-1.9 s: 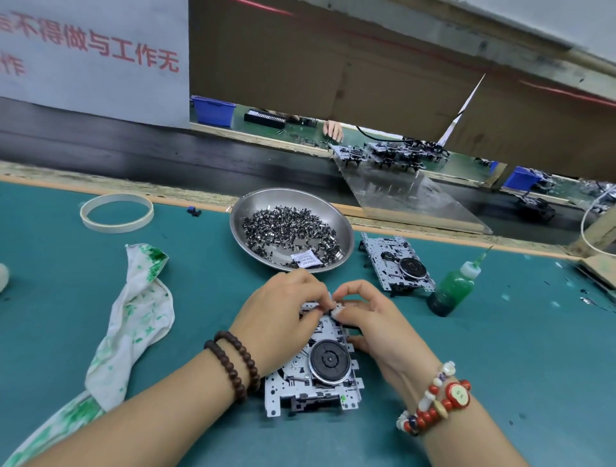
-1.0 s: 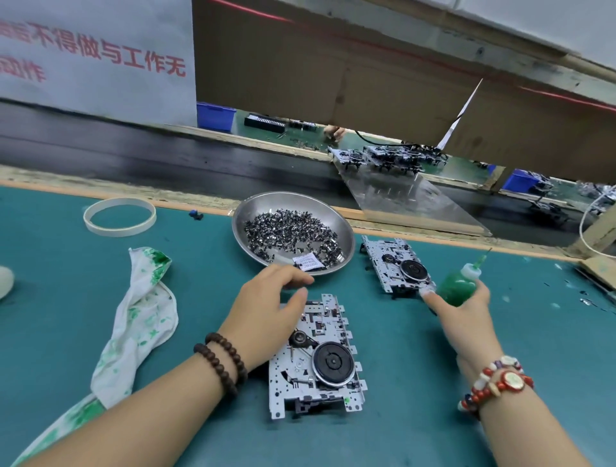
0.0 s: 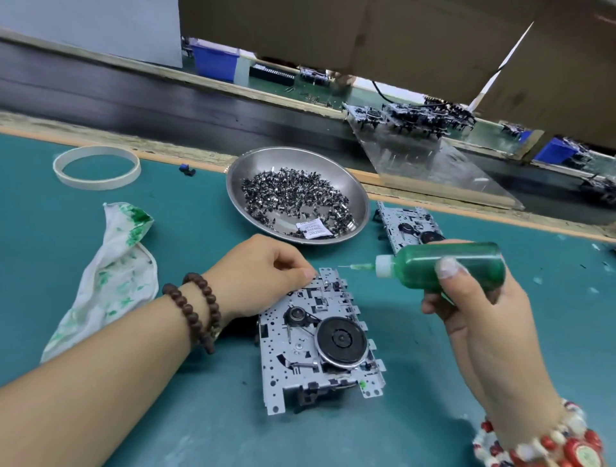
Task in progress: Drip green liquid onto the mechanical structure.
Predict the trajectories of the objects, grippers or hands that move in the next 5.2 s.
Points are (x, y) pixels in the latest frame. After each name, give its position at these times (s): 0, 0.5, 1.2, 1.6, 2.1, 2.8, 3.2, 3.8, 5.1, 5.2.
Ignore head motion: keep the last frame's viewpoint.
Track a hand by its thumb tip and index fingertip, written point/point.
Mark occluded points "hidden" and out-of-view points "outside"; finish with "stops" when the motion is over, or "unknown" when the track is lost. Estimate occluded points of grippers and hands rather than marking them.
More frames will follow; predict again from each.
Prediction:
green liquid squeeze bottle: (445, 267) (435, 274) (429, 276) (431, 276) (432, 278) (431, 279) (423, 287) (384, 299) (437, 276) (421, 274)
left hand: (319, 266)/(315, 284) (318, 267)/(317, 281) (318, 267)/(318, 280) (317, 268)/(319, 280) (317, 267)/(318, 280) (319, 266)/(319, 279) (317, 261)/(322, 272) (318, 261)/(320, 277) (280, 308)/(270, 288) (294, 328)/(275, 285)
right hand: (445, 273)/(428, 252) (430, 269)/(425, 265) (425, 267)/(422, 268) (423, 265)/(429, 269) (424, 265)/(428, 270) (428, 266)/(425, 266) (421, 279)/(408, 286) (379, 291)/(367, 291) (436, 271)/(388, 264) (404, 286)/(374, 263)

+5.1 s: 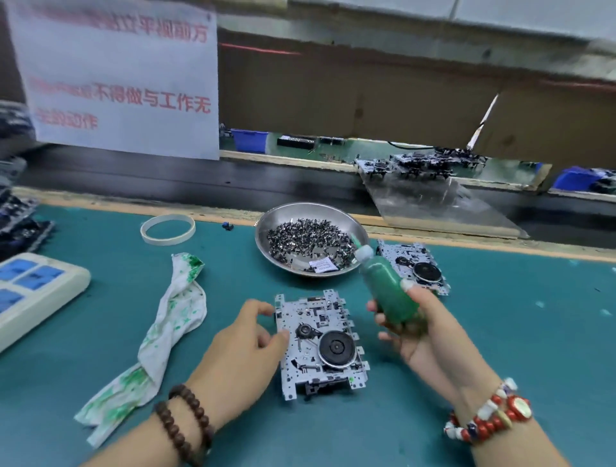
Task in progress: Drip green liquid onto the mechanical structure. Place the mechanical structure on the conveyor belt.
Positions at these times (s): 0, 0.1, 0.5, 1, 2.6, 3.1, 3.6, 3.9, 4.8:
green liquid squeeze bottle: (389, 289) (377, 288) (384, 304) stops
metal cassette mechanism with black flywheel: (320, 344) (320, 344) (311, 335) (345, 207) (381, 174) (381, 174) (379, 173) hidden hidden
metal cassette mechanism with black flywheel: (414, 267) (414, 267) (414, 267) (414, 267) hidden (439, 202) (427, 170) hidden hidden
left hand: (289, 322)/(283, 308) (300, 337)/(287, 307) (290, 342)/(282, 314) (320, 208)/(324, 181) unknown
right hand: (400, 288)/(369, 286) (375, 300)/(358, 286) (362, 317)/(376, 289) (424, 218)/(418, 211) unknown

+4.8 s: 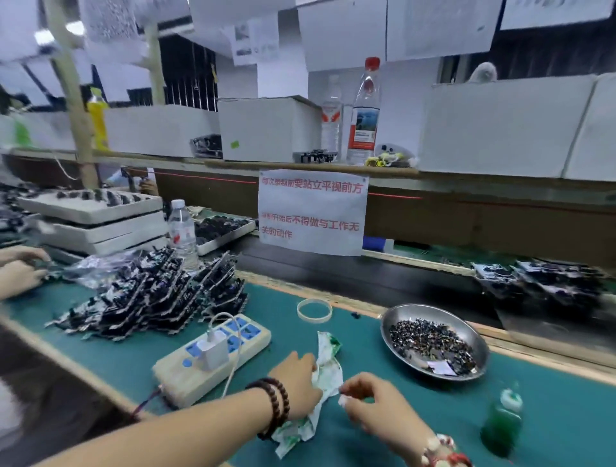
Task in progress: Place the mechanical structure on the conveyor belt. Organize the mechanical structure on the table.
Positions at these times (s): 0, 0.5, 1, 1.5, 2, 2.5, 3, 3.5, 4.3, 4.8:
green-stained white cloth: (318, 390) hidden hidden hidden hidden hidden hidden hidden hidden (376, 435)
metal cassette mechanism with black flywheel: hidden hidden hidden hidden hidden hidden hidden (230, 253) (249, 218) (304, 280)
metal cassette mechanism with black flywheel: hidden hidden hidden hidden hidden hidden hidden (223, 267) (257, 235) (314, 316)

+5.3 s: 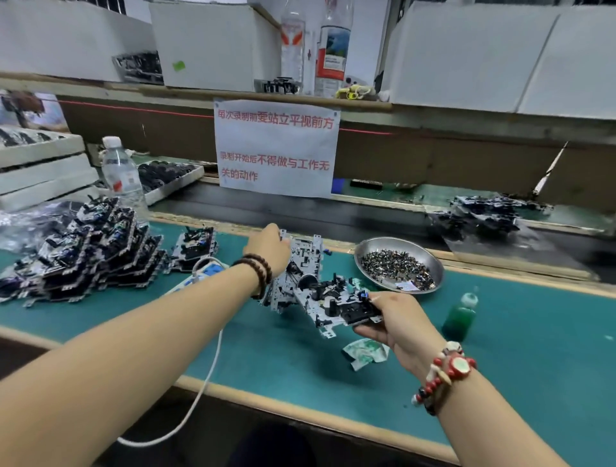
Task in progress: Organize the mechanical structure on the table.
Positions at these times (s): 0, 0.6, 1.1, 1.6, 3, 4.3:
metal cassette mechanism with black flywheel: (300, 260) (293, 275) (299, 269) (290, 274) (267, 294) (276, 271)
metal cassette mechanism with black flywheel: (286, 287) (281, 295) (314, 298) (308, 312) (333, 332) (292, 288)
metal cassette mechanism with black flywheel: (339, 305) (334, 317) (329, 338) (326, 367) stops
left hand: (284, 235)/(279, 246) (294, 253)/(288, 259) (308, 308)/(307, 300) (285, 336)/(295, 321) (236, 274)/(243, 258) (276, 316)/(291, 272)
right hand: (371, 298)/(354, 297) (366, 301)/(351, 298) (351, 326)/(343, 334) (348, 322)/(348, 312) (355, 334)/(348, 299) (313, 276)/(310, 280)

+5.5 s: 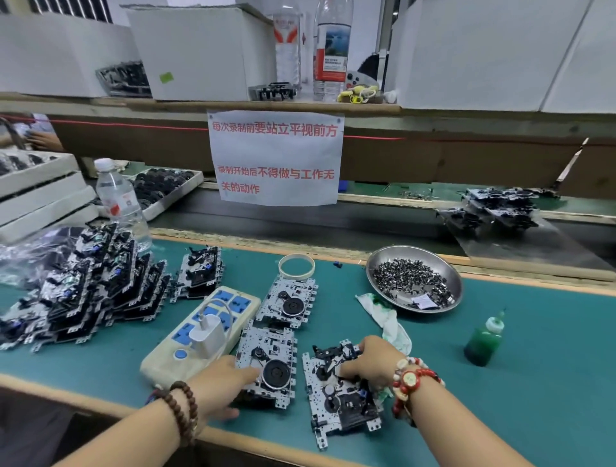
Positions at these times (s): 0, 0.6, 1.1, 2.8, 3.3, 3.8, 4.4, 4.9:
metal cassette mechanism with black flywheel: (266, 364) (270, 362) (275, 357) (275, 334) stops
metal cassette mechanism with black flywheel: (341, 390) (336, 316) (335, 384) hidden hidden (336, 351) stops
metal cassette mechanism with black flywheel: hidden hidden hidden hidden (179, 240) (283, 244) (330, 287) (317, 296)
left hand: (259, 366)/(239, 355) (256, 362)/(246, 347) (261, 355)/(251, 339) unknown
right hand: (336, 369)/(354, 364) (334, 319)/(348, 304) (334, 394)/(336, 368) unknown

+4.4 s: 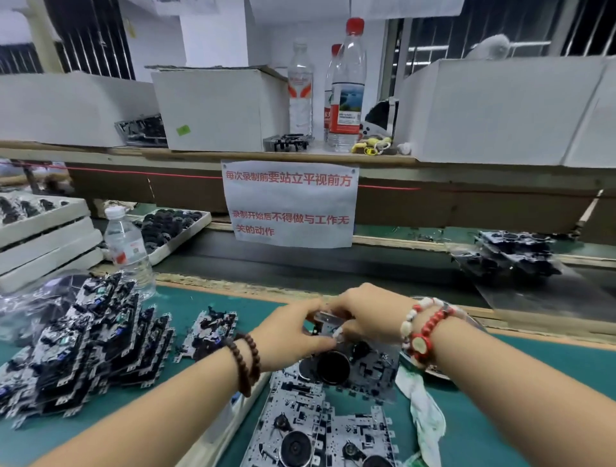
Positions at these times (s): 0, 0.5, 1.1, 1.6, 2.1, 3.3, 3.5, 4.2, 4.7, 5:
metal cassette mechanism with black flywheel: (353, 358) (336, 363) (377, 357) hidden hidden (366, 370) (366, 370) (350, 360) (346, 368) (351, 369)
metal cassette mechanism with black flywheel: (207, 335) (207, 335) (207, 335) (220, 326) (224, 326) (292, 316) (308, 327) (299, 362) stops
left hand: (340, 336)/(345, 310) (312, 349)/(307, 342) (257, 306)/(259, 296) (234, 335)/(204, 310) (220, 333)/(207, 307) (293, 314)/(289, 314) (302, 300)/(296, 303) (319, 326)/(309, 331) (316, 331)/(311, 319) (308, 331)/(302, 311)
right hand: (331, 331)/(324, 320) (367, 339)/(369, 329) (377, 327)/(379, 328) (255, 308)/(252, 294) (248, 324)/(246, 330) (313, 307)/(320, 315) (325, 313)/(330, 329) (338, 342)/(336, 348) (330, 341)/(345, 345) (337, 341)/(355, 337)

